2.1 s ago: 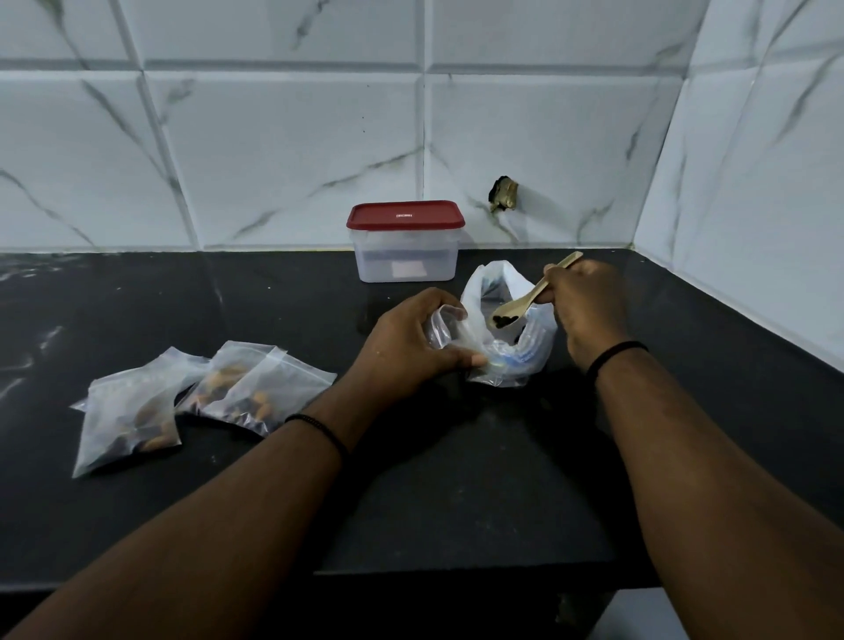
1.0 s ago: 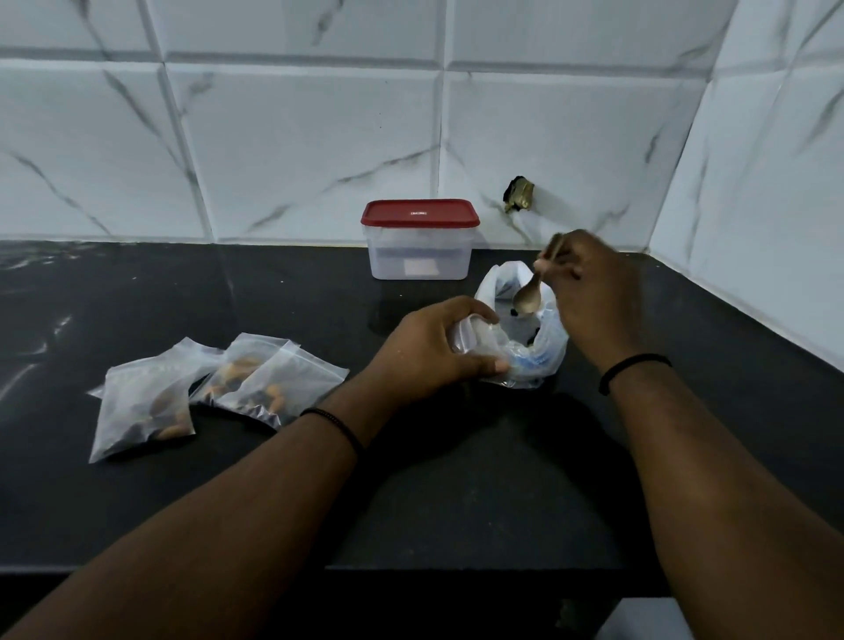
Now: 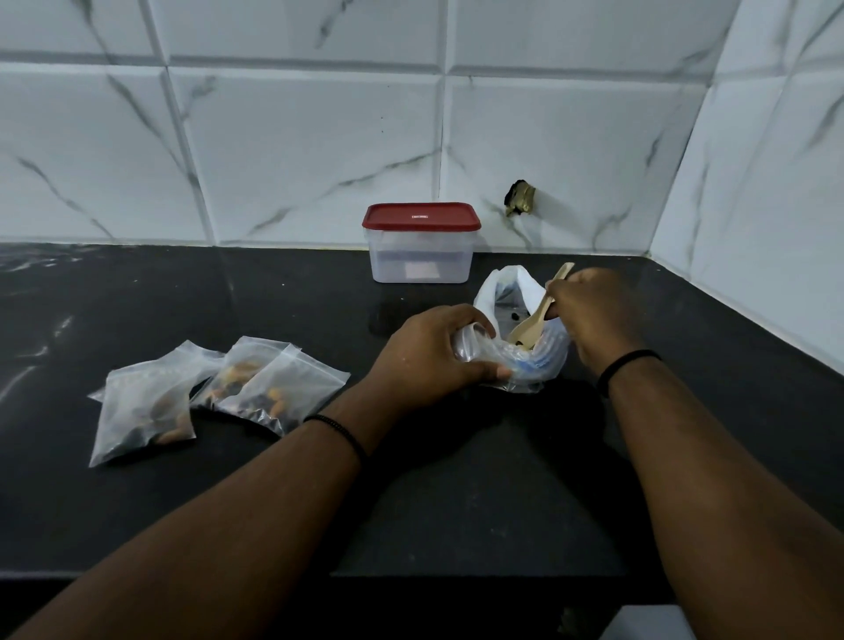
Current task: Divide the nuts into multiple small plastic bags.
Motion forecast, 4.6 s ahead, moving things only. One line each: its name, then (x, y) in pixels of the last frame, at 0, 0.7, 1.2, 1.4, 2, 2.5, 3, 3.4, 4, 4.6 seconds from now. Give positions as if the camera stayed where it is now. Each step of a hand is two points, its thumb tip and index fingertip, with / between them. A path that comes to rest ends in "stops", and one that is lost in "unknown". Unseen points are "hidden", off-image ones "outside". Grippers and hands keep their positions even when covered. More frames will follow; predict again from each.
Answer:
wooden spoon: (542, 310) (522, 311) (539, 315) (549, 307) (525, 267) (492, 251) (548, 281) (519, 308) (534, 312) (494, 268)
small clear plastic bag: (472, 344) (467, 341) (466, 341) (461, 336) (454, 324) (451, 317) (444, 318) (440, 315) (456, 323) (454, 320)
left hand: (509, 369)/(494, 333) (505, 369)/(487, 330) (504, 371)/(491, 327) (502, 364)/(488, 319) (495, 340)/(474, 306) (486, 333)/(468, 306) (484, 316)/(465, 299) (482, 308)/(463, 293) (496, 338)/(478, 305) (494, 336)/(474, 299)
right hand: (547, 289)/(554, 311) (516, 293)/(522, 305) (548, 300)/(544, 311) (564, 281)/(562, 301) (554, 245)/(548, 261) (507, 227)/(513, 231) (558, 252)/(564, 267) (523, 285)/(530, 301) (545, 292)/(541, 306) (519, 239)/(514, 256)

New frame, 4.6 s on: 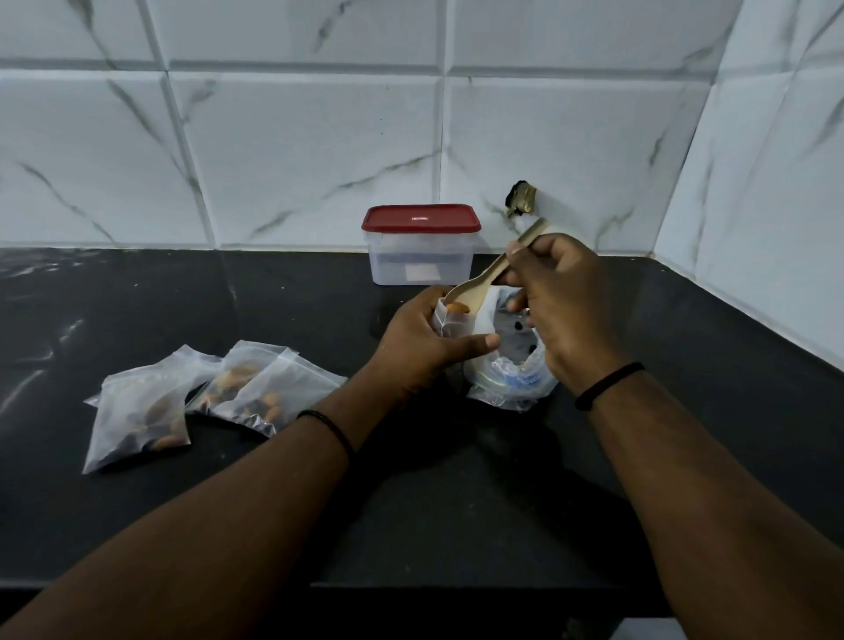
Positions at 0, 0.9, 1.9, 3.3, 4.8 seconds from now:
wooden spoon: (492, 271) (522, 318) (535, 310) (505, 276) (533, 312)
right hand: (517, 240)/(512, 258) (526, 302)/(530, 321) (552, 285)/(546, 300) (531, 258)/(523, 269) (539, 293)/(533, 308)

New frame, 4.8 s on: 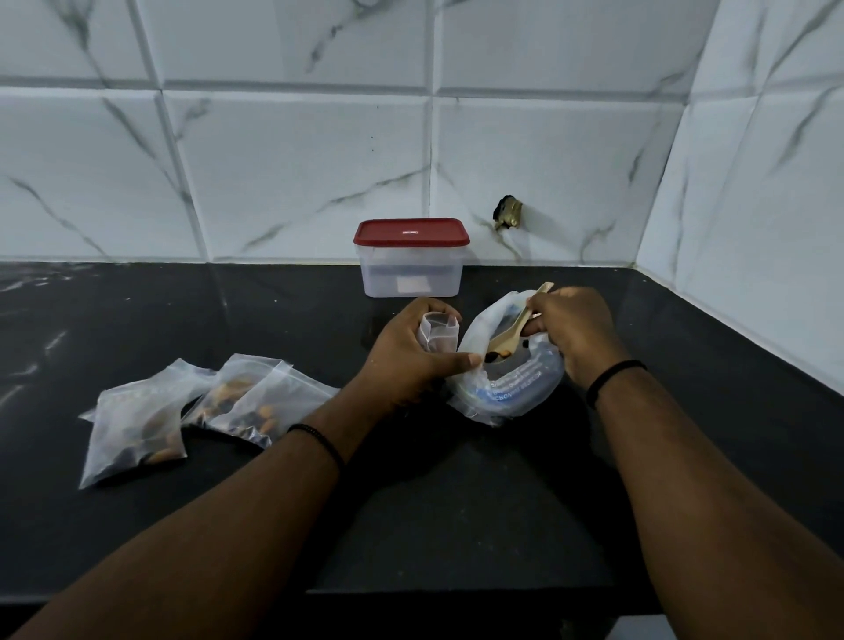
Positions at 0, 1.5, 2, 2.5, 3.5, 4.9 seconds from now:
wooden spoon: (520, 323) (529, 342) (542, 319) stops
small clear plastic bag: (438, 338) (406, 331) (400, 327) (402, 315) (419, 334) (280, 419)
large zip bag with blue seal: (506, 363) (506, 363) (506, 337) (537, 340) stops
left hand: (480, 353)/(459, 316) (407, 287)/(426, 280) (398, 284)/(407, 288) (400, 275)/(422, 286) (393, 297)/(404, 301) (268, 375)/(255, 395)
right hand: (526, 304)/(520, 320) (527, 318)/(546, 342) (466, 371)/(483, 341) (400, 314)/(408, 303) (440, 301)/(438, 305) (294, 396)/(316, 411)

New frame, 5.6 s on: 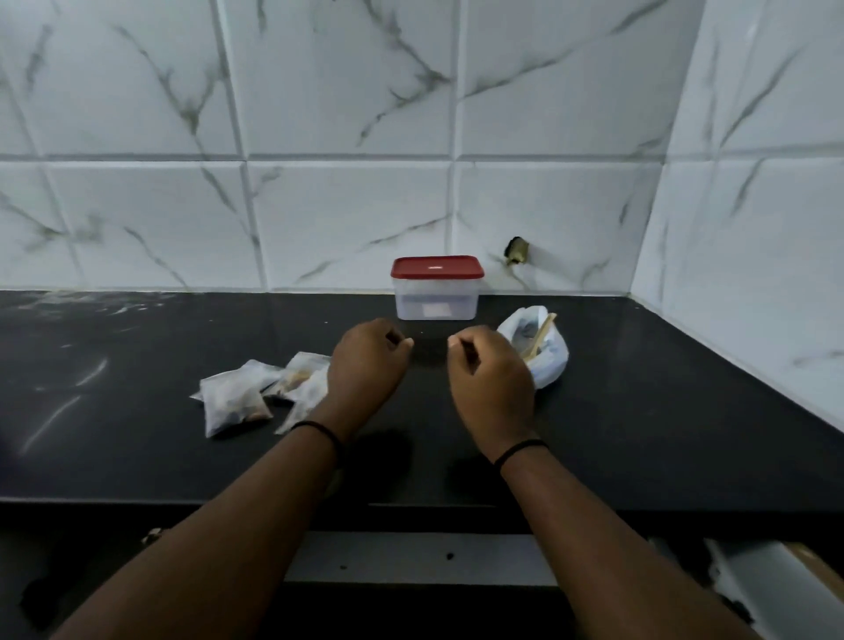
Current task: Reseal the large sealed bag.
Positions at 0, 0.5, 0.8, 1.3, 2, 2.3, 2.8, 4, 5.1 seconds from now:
wooden spoon: (538, 337) (536, 345) (528, 352) (605, 370) (616, 365) (624, 361) (646, 351) stops
large zip bag with blue seal: (537, 347) (531, 349) (525, 350) (519, 352) (500, 345) (508, 327) (495, 341) (488, 347) (488, 360)
left hand: (407, 337)/(399, 348) (535, 364)/(521, 340) (531, 381)/(512, 355) (493, 354)/(479, 366) (460, 344)/(445, 346) (509, 268)/(487, 265) (445, 338)/(439, 340) (432, 314)/(426, 321) (408, 317)/(421, 325)
right hand: (456, 340)/(456, 350) (544, 333)/(520, 327) (527, 342)/(525, 339) (592, 368)/(602, 382) (529, 329)/(541, 342) (531, 347)/(543, 360) (544, 326)/(551, 348) (543, 319)/(548, 339) (568, 337)/(569, 327)

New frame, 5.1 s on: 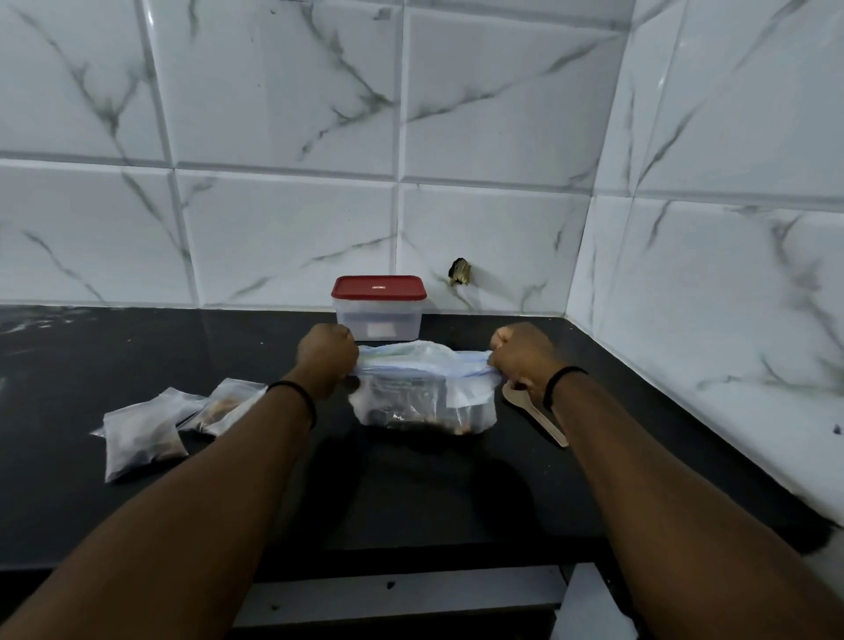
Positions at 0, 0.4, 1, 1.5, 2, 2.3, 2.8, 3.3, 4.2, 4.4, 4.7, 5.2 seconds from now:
large zip bag with blue seal: (425, 388) (420, 384) (446, 384) (430, 378) (430, 376) (434, 384) (428, 383) (429, 375) (419, 361) (421, 367) (420, 367) (411, 374)
left hand: (346, 342)/(358, 351) (357, 325)/(322, 340) (413, 336)/(420, 345) (359, 325)/(360, 320) (363, 343)/(381, 351) (404, 342)/(416, 350) (370, 343)/(381, 338) (382, 319)/(368, 331) (398, 313)/(403, 333) (391, 343)/(387, 360) (364, 355)/(381, 355) (327, 319)/(335, 318)
right hand: (502, 363)/(502, 355) (464, 357)/(495, 379) (426, 329)/(422, 337) (489, 322)/(477, 323) (471, 336)/(471, 339) (450, 350)/(445, 360) (482, 361)/(482, 349) (483, 347)/(481, 355) (471, 326)/(479, 341) (485, 338)/(475, 338) (476, 332)/(470, 333) (515, 327)/(509, 327)

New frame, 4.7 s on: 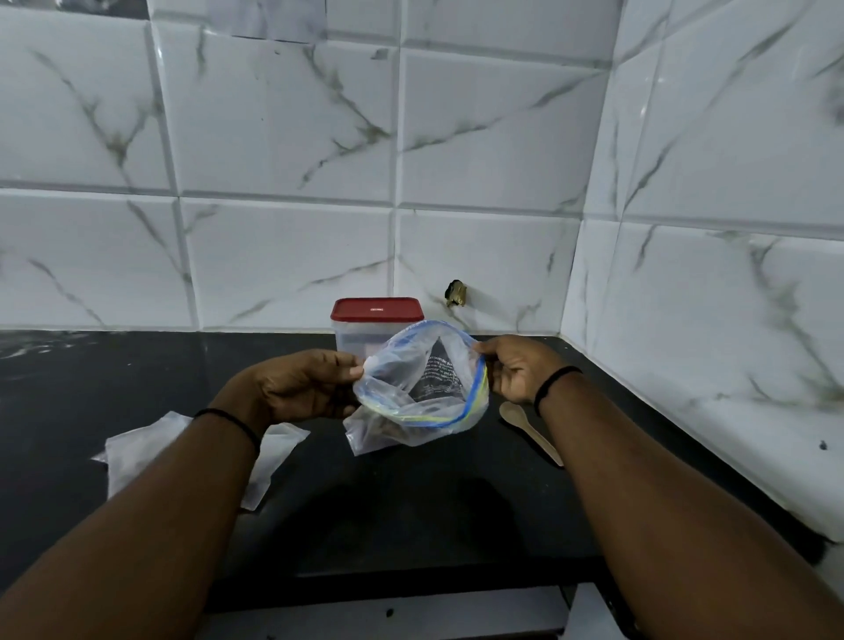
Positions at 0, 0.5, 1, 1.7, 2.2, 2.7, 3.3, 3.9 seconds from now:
large zip bag with blue seal: (418, 388) (410, 395) (428, 384) (419, 381) (421, 378) (417, 371) (427, 371) (435, 390)
left hand: (365, 377)/(380, 377) (327, 342)/(335, 341) (370, 346)/(372, 346) (336, 324)/(337, 325) (350, 318)/(352, 309) (334, 291)/(336, 303) (346, 301)/(346, 301) (368, 330)/(373, 332)
right hand: (472, 353)/(467, 354) (510, 348)/(504, 348) (497, 348)/(502, 351) (512, 330)/(504, 326) (499, 326)/(509, 327) (488, 318)/(496, 318) (496, 318)/(505, 313) (370, 319)/(376, 316)

